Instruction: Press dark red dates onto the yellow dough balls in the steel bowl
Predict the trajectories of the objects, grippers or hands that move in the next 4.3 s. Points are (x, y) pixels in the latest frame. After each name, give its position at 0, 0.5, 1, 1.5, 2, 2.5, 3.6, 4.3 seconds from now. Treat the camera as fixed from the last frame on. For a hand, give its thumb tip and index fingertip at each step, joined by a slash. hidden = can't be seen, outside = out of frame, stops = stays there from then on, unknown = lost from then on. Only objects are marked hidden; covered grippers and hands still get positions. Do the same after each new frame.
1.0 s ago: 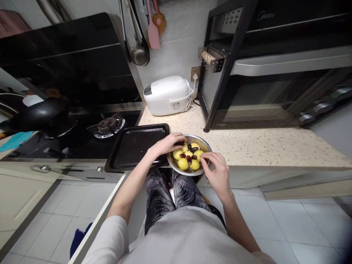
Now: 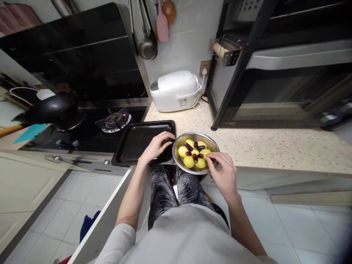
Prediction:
few dark red dates: (156, 152) (156, 152) (159, 154) (163, 150) (181, 157) (177, 155) (175, 156) hidden
left hand: (172, 142)/(176, 140) (158, 158)/(156, 147) (162, 156)/(166, 153) (166, 151)/(169, 148) (186, 158)/(189, 153) (182, 158)/(184, 153) (186, 162)/(184, 157) (180, 160)/(184, 156)
right hand: (208, 158)/(205, 159) (204, 159)/(201, 159) (205, 159)/(201, 159) (199, 161)/(195, 161) (189, 158)/(188, 156) (208, 152)/(205, 150) (184, 166)/(184, 166) (197, 147)/(194, 147)

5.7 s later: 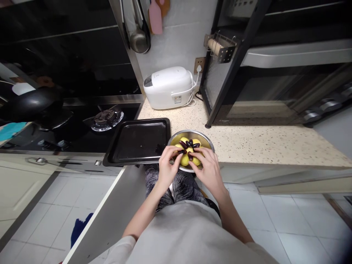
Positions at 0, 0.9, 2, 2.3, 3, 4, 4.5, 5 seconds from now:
left hand: (182, 154)/(184, 151) (187, 158)/(188, 157) (197, 169)/(196, 140) (201, 167)/(205, 146) (202, 156)/(199, 150) (151, 132)/(148, 136) (129, 145)/(127, 148) (129, 147)/(131, 146)
right hand: (191, 159)/(189, 154) (191, 159)/(190, 157) (207, 155)/(203, 155) (210, 155)/(206, 155) (209, 155)/(205, 155) (208, 155)/(204, 155) (208, 151)/(213, 143) (207, 146)/(207, 152)

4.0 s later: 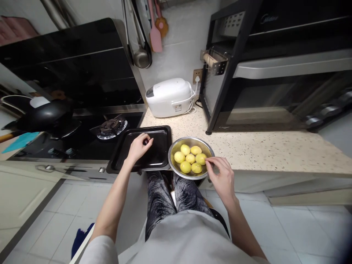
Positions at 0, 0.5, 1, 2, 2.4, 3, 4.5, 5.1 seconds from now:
steel bowl: (191, 158) (192, 158) (190, 155) (158, 137) (146, 134) (148, 131) (159, 129) (184, 140)
left hand: (153, 139)/(150, 144) (132, 153)/(130, 155) (132, 154)/(134, 153) (155, 140)/(150, 133) unknown
right hand: (208, 162)/(205, 162) (209, 158)/(214, 150) (207, 153)/(208, 159) (168, 126)/(171, 127) (156, 131)/(155, 121) (155, 136)/(149, 124) (174, 128)/(176, 115) (203, 139)/(202, 142)

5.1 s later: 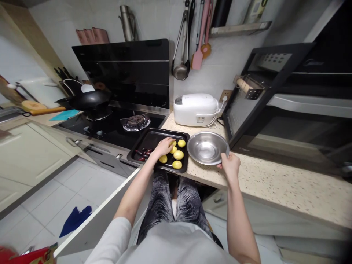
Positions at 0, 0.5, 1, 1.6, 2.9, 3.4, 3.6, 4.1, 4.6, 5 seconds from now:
steel bowl: (208, 148) (209, 165) (204, 167) stops
yellow dough ball: (173, 143) (171, 143) (166, 144) (200, 171) (209, 167) stops
yellow dough ball: (177, 164) (177, 164) (177, 164) (177, 164) (177, 164) (175, 164) (175, 165) (181, 163) (205, 174) (210, 176)
left hand: (172, 145)/(176, 140) (171, 144)/(175, 141) (166, 148)/(168, 142) (198, 177)/(201, 166) (199, 191)/(193, 185) (177, 163)/(175, 160) (177, 167)/(174, 162) (184, 167)/(181, 161) (200, 182)/(199, 171) (200, 189)/(201, 176)
right hand: (221, 154)/(219, 157) (223, 171)/(224, 175) (230, 170)/(231, 168) (204, 177)/(206, 165) (211, 171)/(206, 163) (215, 171)/(211, 166) (216, 172)/(213, 168) (212, 175)/(208, 171) (205, 179)/(203, 169) (212, 180)/(207, 173)

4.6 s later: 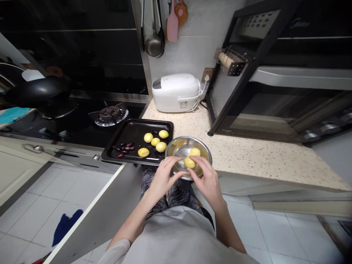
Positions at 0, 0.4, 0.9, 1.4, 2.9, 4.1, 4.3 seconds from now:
yellow dough ball: (144, 153) (144, 153) (144, 153) (145, 153) (187, 148) (183, 152) (184, 149)
left hand: (186, 173)/(184, 161) (187, 179)/(186, 166) (173, 165)/(175, 157) (145, 154)/(146, 147) (178, 164)/(180, 156) (179, 166)/(181, 160) (179, 166)/(181, 160)
right hand: (191, 167)/(188, 158) (198, 166)/(193, 160) (199, 166)/(194, 160) (198, 165)/(194, 159) (187, 151)/(185, 146) (184, 153)/(181, 150) (184, 150)/(183, 147)

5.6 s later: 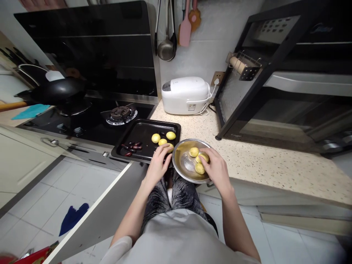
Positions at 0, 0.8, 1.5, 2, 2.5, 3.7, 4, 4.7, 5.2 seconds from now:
yellow dough ball: (202, 158) (204, 159) (204, 159) (204, 159) (204, 159) (199, 167) (199, 168) (200, 164) (200, 165)
yellow dough ball: (200, 168) (200, 168) (200, 168) (193, 168) (199, 169) (190, 165) (190, 168) stops
yellow dough ball: (169, 147) (166, 144) (185, 155) (188, 158) (187, 153) (186, 154) (187, 156) (186, 158) (186, 158)
yellow dough ball: (163, 142) (163, 142) (163, 142) (163, 142) (163, 142) (163, 142) (163, 142) (163, 143) (169, 139)
left hand: (171, 155)/(174, 149) (170, 149)/(169, 141) (183, 158)/(188, 152) (186, 164)/(188, 154) (185, 155)/(188, 151) (186, 156)/(186, 152) (188, 158)/(188, 153) (164, 146)/(167, 137) (172, 144)/(173, 137)
right hand: (201, 156)/(198, 152) (205, 167)/(200, 166) (204, 168)/(200, 168) (192, 175)/(188, 173) (200, 169)/(197, 168) (194, 167)/(189, 163) (196, 168)/(190, 166) (200, 167)/(197, 167) (203, 168)/(199, 168)

